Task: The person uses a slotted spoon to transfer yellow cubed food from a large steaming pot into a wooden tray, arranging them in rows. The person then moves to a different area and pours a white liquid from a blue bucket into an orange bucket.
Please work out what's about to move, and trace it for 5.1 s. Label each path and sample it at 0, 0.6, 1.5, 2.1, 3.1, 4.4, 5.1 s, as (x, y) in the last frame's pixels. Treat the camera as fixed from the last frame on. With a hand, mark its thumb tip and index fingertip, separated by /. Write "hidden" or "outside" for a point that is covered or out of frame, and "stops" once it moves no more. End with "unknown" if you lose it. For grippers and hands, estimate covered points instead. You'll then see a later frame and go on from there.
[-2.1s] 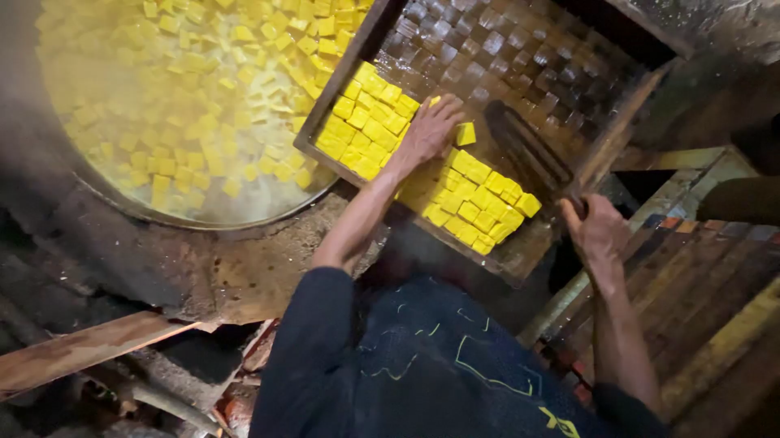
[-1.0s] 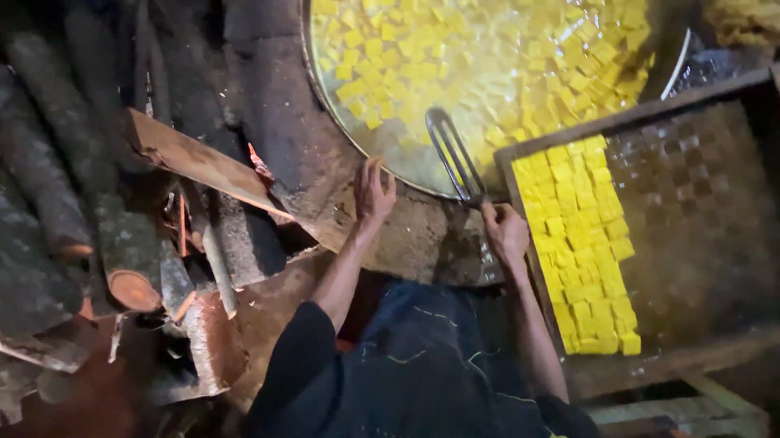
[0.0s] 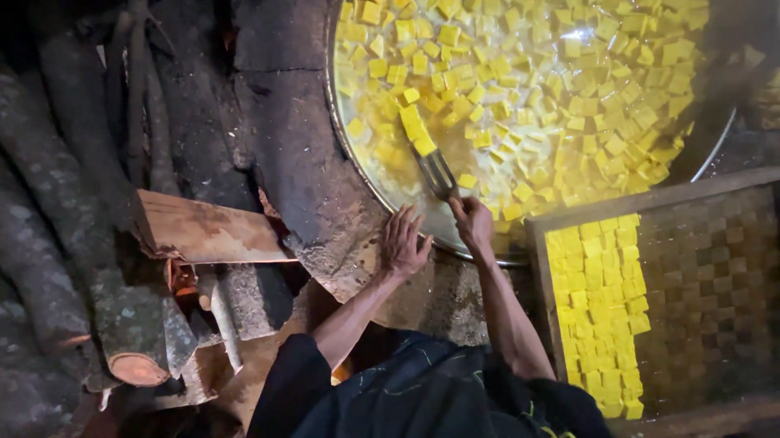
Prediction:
long dark slotted spatula: (433, 165) (466, 168) (555, 153) (676, 400) (702, 435) (551, 192) outside
row of yellow tofu cubes: (417, 129) (465, 158) (547, 121) (683, 383) (646, 350) hidden hidden
yellow tofu cube: hidden hidden hidden hidden hidden (551, 138) (684, 428)
left hand: (430, 238)/(420, 214) (428, 238)/(421, 215) (426, 233)/(420, 211) (574, 297)/(585, 283) (554, 329)/(580, 323) (434, 229)/(427, 208) (628, 388)/(647, 382)
right hand: (451, 201)/(459, 207) (482, 223)/(485, 223) (552, 237)/(547, 234) outside outside (553, 268)/(550, 266) outside

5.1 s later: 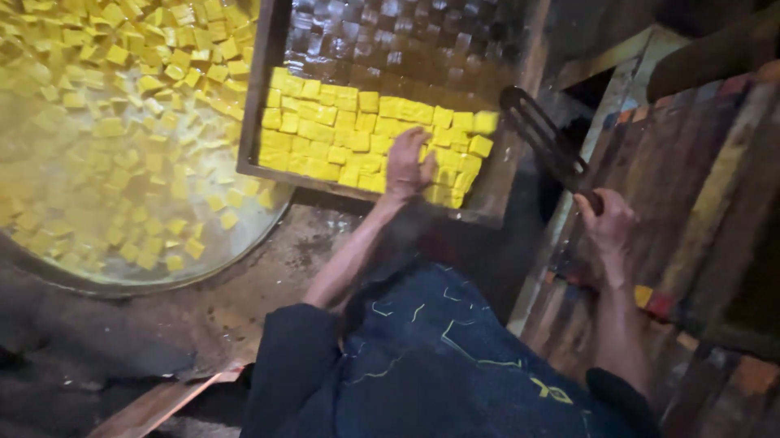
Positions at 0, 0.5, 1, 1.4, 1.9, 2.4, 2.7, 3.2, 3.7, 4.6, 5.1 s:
long dark slotted spatula: (551, 146) (571, 168) (278, 181) (231, 196) (206, 192) (168, 231) (189, 210) (179, 193) (211, 191) (236, 100) (345, 46)
yellow tofu cube: (485, 122) (450, 121) hidden hidden hidden hidden hidden hidden hidden hidden hidden
row of yellow tofu cubes: hidden hidden hidden hidden hidden (136, 236) (176, 207) (158, 184) (204, 188) (216, 93) (318, 59)
left hand: (431, 155)/(427, 136) (488, 145)/(484, 129) (224, 253)/(193, 259) (223, 262)/(191, 264) (223, 258)/(199, 260) (223, 260)/(195, 260) (221, 260)/(192, 261) (223, 261)/(195, 261) (224, 261)/(198, 262) (221, 245)/(196, 245) (232, 116)/(209, 101)
right hand: (579, 201)/(598, 195) (585, 216)/(595, 217) (341, 197)/(348, 196) (266, 202)/(280, 191) (241, 197)/(248, 186) (211, 224)/(220, 216) (239, 218)/(248, 206) (218, 207)/(228, 201) (244, 204)/(258, 193) (303, 129)/(307, 124) (393, 81)/(406, 71)

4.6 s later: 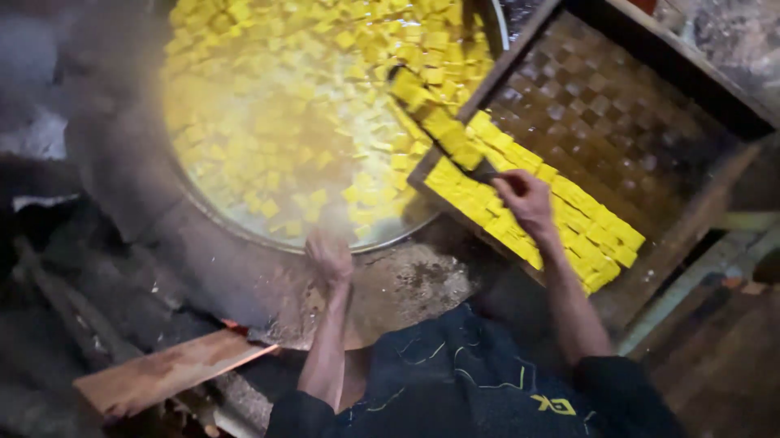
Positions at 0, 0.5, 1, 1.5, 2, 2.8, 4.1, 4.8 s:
long dark slotted spatula: (448, 131) (551, 127) (602, 165) (582, 162) (586, 157) (408, 162) (328, 182) (336, 182)
row of yellow tofu cubes: (436, 119) (520, 126) (523, 136) (513, 138) (518, 141) hidden hidden hidden
left hand: (343, 236)/(324, 227) (441, 143)/(432, 124) (488, 119)/(509, 95) (486, 113)/(502, 100) (498, 122)/(514, 108) (329, 249)/(313, 236) (338, 252)/(316, 241) (335, 252)/(315, 243)
right hand: (495, 181)/(496, 177) (581, 174)/(595, 171) (630, 217)/(649, 213) (607, 213)/(623, 209) (608, 214)/(623, 211) (462, 205)/(463, 204) (369, 213)/(374, 213) (359, 202)/(370, 202)

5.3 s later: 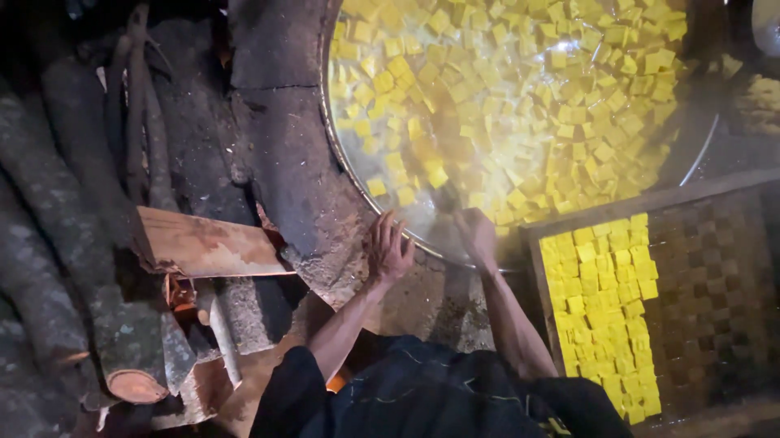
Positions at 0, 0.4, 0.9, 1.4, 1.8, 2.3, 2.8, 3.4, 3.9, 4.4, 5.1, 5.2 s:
long dark slotted spatula: (442, 185) (426, 149) (572, 202) (685, 370) (684, 384) (714, 382) (477, 240) (451, 167) (446, 145) (454, 157) (460, 186) (462, 199)
row of yellow tofu cubes: (435, 138) (422, 122) (572, 180) (689, 345) (663, 329) hidden hidden hidden hidden hidden hidden hidden
row of yellow tofu cubes: hidden hidden hidden hidden hidden hidden hidden (447, 141) (441, 116) (449, 142) (463, 184) (459, 198)
left hand: (411, 240)/(403, 220) (411, 239)/(402, 220) (420, 241)/(413, 219) (585, 297)/(599, 282) (642, 307)/(670, 300) (551, 283)/(572, 270) (428, 248)/(421, 223) (436, 249)/(425, 226) stops
right hand: (456, 217)/(464, 216) (442, 185)/(445, 190) (580, 282)/(582, 277) (688, 428)/(700, 430) (674, 437)/outside (672, 435)/outside (506, 284)/(513, 284) (463, 199)/(472, 200) (458, 168)/(466, 174) (471, 198)/(475, 203) (483, 242)/(492, 239) (483, 244)/(494, 243)

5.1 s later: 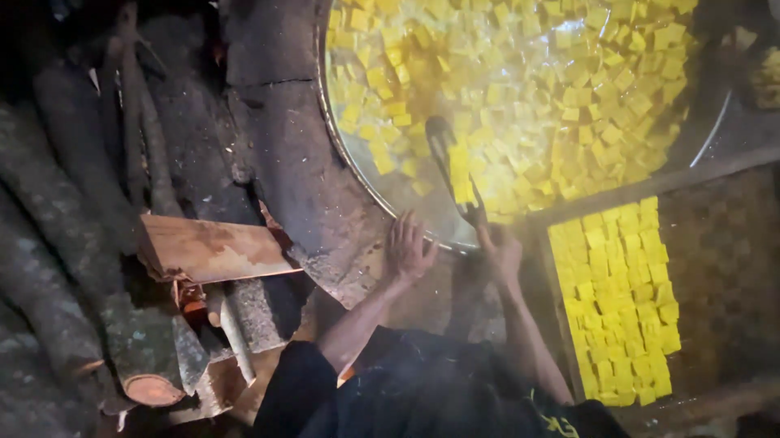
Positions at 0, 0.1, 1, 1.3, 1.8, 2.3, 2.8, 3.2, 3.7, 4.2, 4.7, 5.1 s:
long dark slotted spatula: (457, 176) (459, 190) (648, 285) (704, 360) (712, 264) (733, 297) (726, 334) (496, 237) (448, 176) (433, 140) (454, 191) (423, 138)
row of yellow tofu cubes: (461, 174) (457, 188) (644, 264) (700, 344) (684, 232) (651, 210) (664, 221) (673, 221) stops
row of yellow tofu cubes: hidden hidden hidden hidden hidden hidden hidden hidden hidden (427, 115) (449, 183) (413, 113)
left hand: (436, 245)/(424, 222) (436, 242)/(423, 220) (460, 246)/(457, 229) (552, 273)/(558, 260) (611, 289)/(621, 275) (679, 251)/(698, 222) (655, 238)/(656, 204) (416, 221)/(398, 202) (424, 228)/(404, 205) stops
right hand: (483, 233)/(491, 229) (483, 234)/(493, 233) (653, 358)/(659, 352) (711, 427)/(717, 425) (698, 308)/(713, 312) (714, 349)/(726, 351) (688, 390)/(685, 388) (530, 287)/(537, 285) (454, 200)/(463, 203) (453, 187)/(458, 187) (484, 231)/(493, 227) (438, 186)/(446, 187)

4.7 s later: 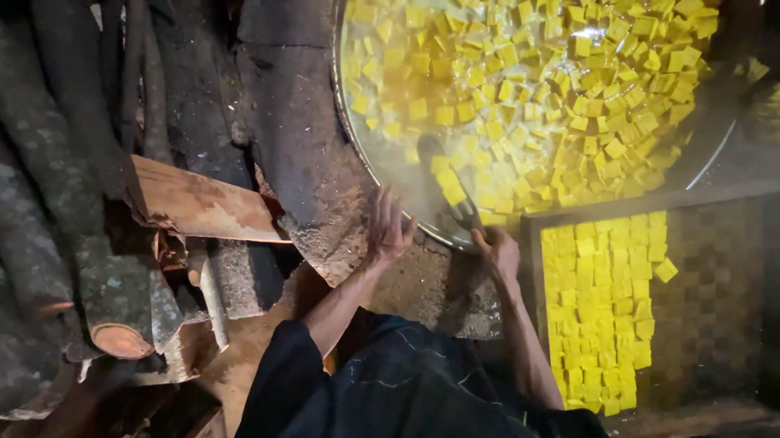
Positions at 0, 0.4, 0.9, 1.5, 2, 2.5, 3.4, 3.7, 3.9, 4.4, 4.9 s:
long dark slotted spatula: (451, 189) (428, 131) (592, 224) (684, 341) (679, 345) (668, 290) (443, 148) (441, 117) (450, 127) (440, 161) (500, 147)
row of yellow tofu cubes: (447, 180) (421, 105) (591, 207) (661, 311) (650, 301) hidden hidden hidden hidden hidden hidden
few yellow tofu cubes: hidden hidden hidden hidden hidden hidden (438, 120) (436, 71) (442, 86) (422, 121) (494, 112)
left hand: (414, 219)/(400, 196) (414, 220)/(400, 196) (411, 214)/(401, 196) (628, 271)/(645, 257) (635, 263)/(679, 262) (440, 219)/(444, 198) (433, 229)/(421, 200) stops
right hand: (475, 231)/(485, 230) (437, 181)/(444, 184) (593, 301)/(595, 296) (670, 394)/(683, 399) (657, 391)/(671, 393) (625, 360)/(632, 354) (456, 188)/(458, 196) (450, 159)/(453, 164) (465, 190)/(468, 193) (457, 193)/(464, 194) (508, 214)/(517, 210)

